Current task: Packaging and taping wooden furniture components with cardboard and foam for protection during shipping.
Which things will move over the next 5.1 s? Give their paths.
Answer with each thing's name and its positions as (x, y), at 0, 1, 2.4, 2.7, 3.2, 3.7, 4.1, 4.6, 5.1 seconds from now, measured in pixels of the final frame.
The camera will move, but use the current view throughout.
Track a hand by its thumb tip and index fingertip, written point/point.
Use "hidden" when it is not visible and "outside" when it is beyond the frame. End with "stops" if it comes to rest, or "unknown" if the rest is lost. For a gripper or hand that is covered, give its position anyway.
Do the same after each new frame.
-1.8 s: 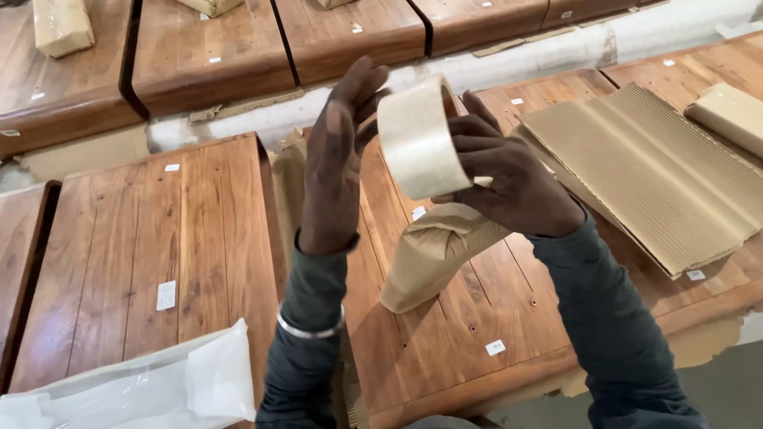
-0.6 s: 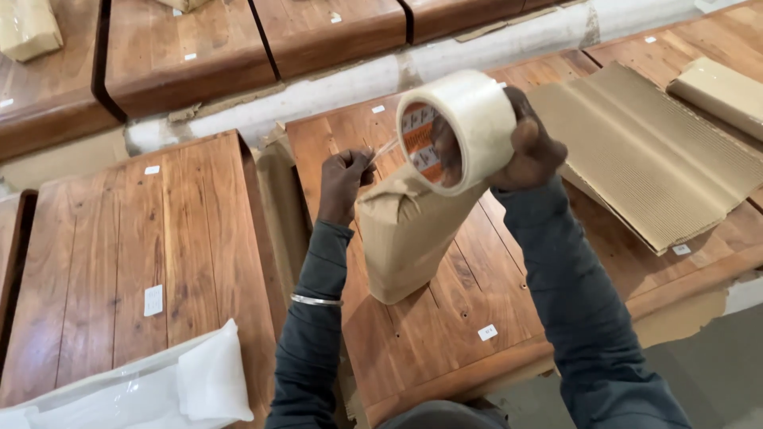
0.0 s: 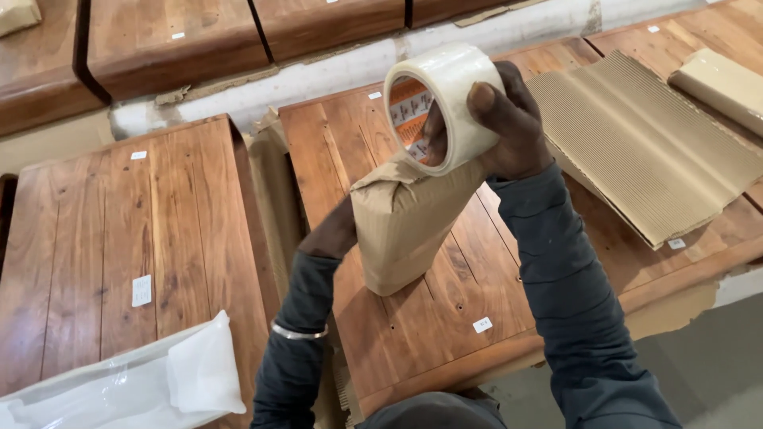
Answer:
roll of clear packing tape: (441, 110) (431, 242) hidden hidden hidden hidden hidden hidden (499, 121)
taped cardboard-wrapped package: (408, 222) (430, 158) (503, 307) (502, 223) hidden hidden hidden hidden (682, 285)
left hand: (373, 217)/(375, 186) (429, 142)/(369, 95) (405, 207)/(378, 208) (414, 155)/(371, 95) (496, 251)/(456, 164) (497, 255)/(455, 170) (501, 262)/(463, 181) (504, 259)/(463, 189) (519, 249)/(477, 182)
right hand: (484, 95)/(442, 94) (439, 264)/(457, 234) (442, 248)/(427, 251) (432, 240)/(415, 244) (417, 218)/(377, 181) (440, 193)/(398, 179) (444, 179)/(402, 178) (451, 176)/(412, 183) (500, 80)/(484, 65)

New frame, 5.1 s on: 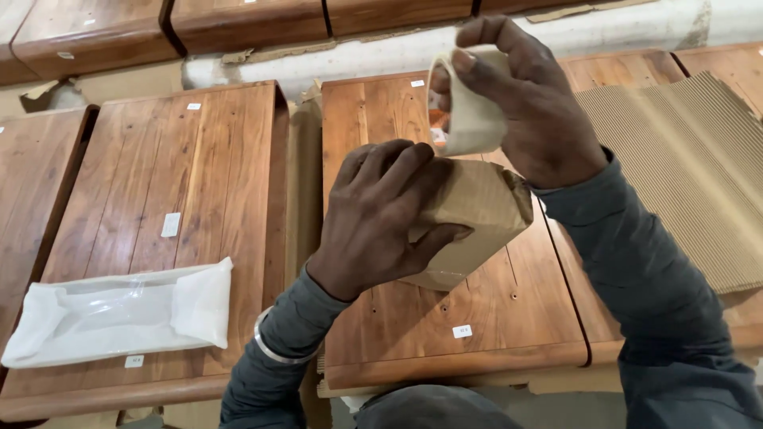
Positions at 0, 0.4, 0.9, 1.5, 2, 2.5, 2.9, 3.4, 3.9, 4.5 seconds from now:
roll of clear packing tape: (467, 102) (449, 103) (434, 96) (432, 137) (408, 117) (409, 229) (415, 274) (407, 261) (446, 291) (459, 319)
taped cardboard-wrapped package: (459, 220) (409, 229) (373, 223) (369, 201) (364, 167) (359, 148) (356, 183) (364, 206) (357, 195) (358, 205)
left hand: (470, 231)/(442, 160) (456, 227)/(422, 170) (423, 212)/(412, 153) (402, 170)/(397, 127) (366, 89)/(355, 71) (317, 61)/(315, 56) (280, 117)/(277, 125) (352, 179)/(339, 158) (414, 279)/(405, 232) (450, 288)/(446, 282)
right hand: (467, 60)/(462, 46) (419, 89)/(442, 44) (432, 68)/(441, 46) (453, 140)/(451, 120) (401, 99)/(412, 84) (413, 247)/(420, 245) (418, 283)/(426, 283) (411, 276)/(417, 270) (434, 282)/(438, 277) (449, 293)/(450, 292)

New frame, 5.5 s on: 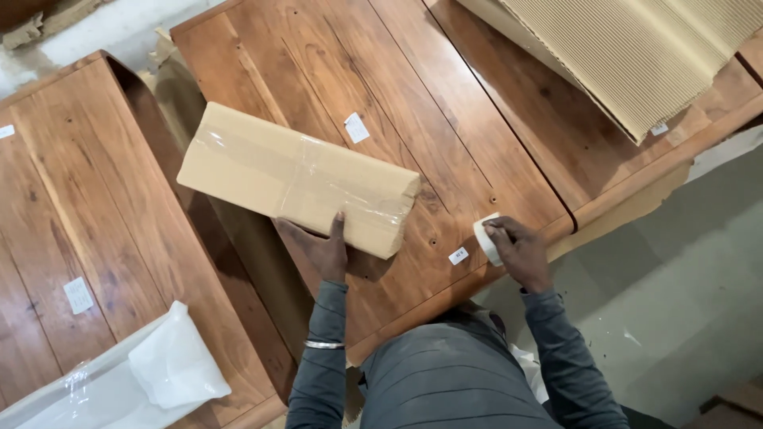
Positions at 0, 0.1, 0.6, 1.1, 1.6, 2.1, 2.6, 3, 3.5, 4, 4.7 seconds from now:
roll of clear packing tape: (489, 240) (485, 240) (487, 236) (462, 239) (453, 253) (454, 265) (433, 286) (431, 288) (405, 309) (343, 347) (257, 397)
taped cardboard-wrapped package: (300, 178) (305, 175) (348, 133) (368, 134) stops
stack of corrugated cardboard sheets: (626, 50) (626, 50) (626, 50) (626, 50) (626, 50) (626, 50) outside outside (422, 58) (361, 107) (344, 110)
left hand: (341, 215)/(278, 218) (344, 213)/(277, 216) (366, 181)/(306, 165) (461, 268)/(443, 216) (455, 267)/(457, 242) (452, 270)/(458, 258) (435, 290)/(438, 278) (431, 290)/(434, 280) (400, 313)/(402, 301) (334, 357)/(336, 344) (227, 422)/(231, 397)
right hand: (489, 228)/(487, 226) (485, 229)/(483, 228) (486, 229)/(484, 226) (462, 253)/(455, 242) (460, 269)/(454, 252) (531, 224)/(544, 195) (641, 131)/(673, 103) (622, 107)/(629, 102) (402, 188)/(404, 166) (334, 260)/(335, 227) outside/(241, 373)

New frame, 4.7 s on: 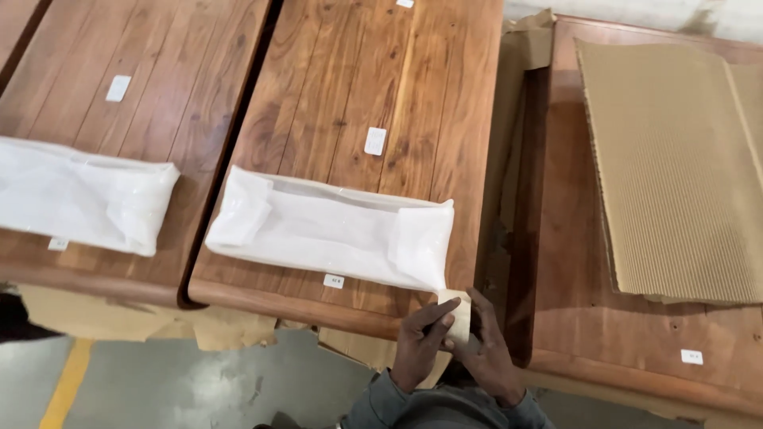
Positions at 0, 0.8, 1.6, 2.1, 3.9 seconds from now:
roll of clear packing tape: (454, 318) (571, 314) (563, 306) stops
single corrugated cardboard sheet: hidden (706, 164) (649, 120) (342, 114) (345, 116)
white foam-wrapped furniture part: (331, 230) (331, 230) (331, 230) (331, 230) (457, 277)
left hand: (451, 317)/(459, 301) (466, 321)/(465, 305) (451, 292)/(446, 276) (341, 207)/(332, 175) (306, 222)/(309, 218)
right hand: (449, 338)/(467, 291) (564, 310)/(584, 283) (610, 196)/(609, 189) (428, 213)/(410, 202) (561, 349)/(566, 315)

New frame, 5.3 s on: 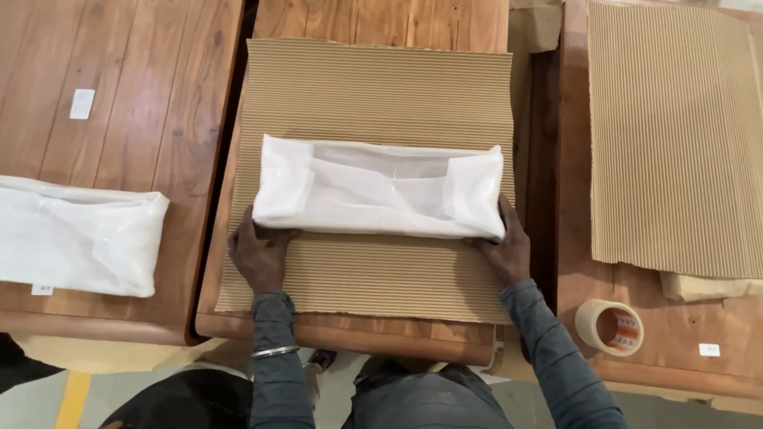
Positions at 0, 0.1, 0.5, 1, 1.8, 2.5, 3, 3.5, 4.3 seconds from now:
white foam-wrapped furniture part: (379, 188) (380, 187) (378, 183) (382, 180) (377, 147) (377, 147) (377, 147) hidden hidden
left hand: (299, 230)/(254, 207) (297, 229)/(253, 206) (295, 224)/(248, 205) (296, 224)/(250, 203) (370, 224)/(355, 201) (378, 217)/(363, 187) (376, 216)/(357, 185) (375, 211)/(356, 187) (290, 176)/(234, 156)
right hand: (469, 238)/(503, 194) (471, 235)/(500, 194) (470, 233)/(498, 197) (451, 262)/(471, 230) (436, 168)/(435, 169) (359, 120)/(368, 94) (379, 78)/(387, 35) (384, 177)/(374, 168) (379, 211)/(378, 189)

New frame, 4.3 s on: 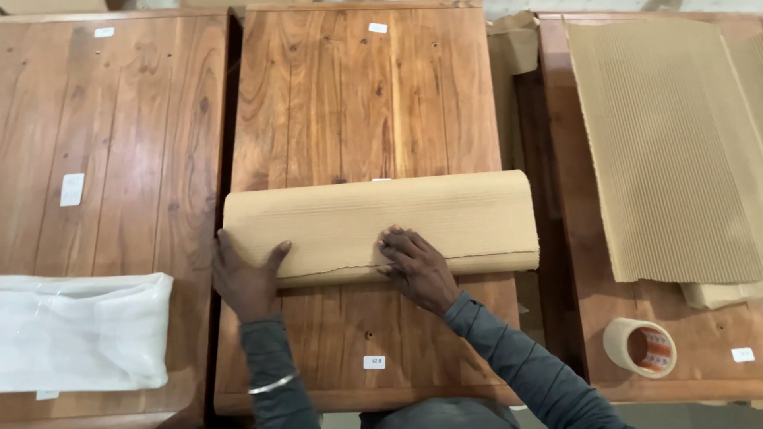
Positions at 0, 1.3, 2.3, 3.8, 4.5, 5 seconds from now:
roll of clear packing tape: (640, 347) (640, 347) (624, 343) (405, 221) (386, 233) (393, 265)
single corrugated cardboard sheet: (379, 226) (378, 226) (373, 238) stops
left hand: (288, 244)/(226, 232) (290, 250)/(226, 237) (338, 287)/(318, 250) (365, 277)/(371, 250) (371, 218)/(365, 198) (372, 181)/(366, 183)
right hand: (387, 269)/(383, 248) (505, 223)/(503, 217) (616, 367)/(624, 346) (411, 239)/(405, 232) (392, 255)/(392, 240) (383, 283)/(400, 239)

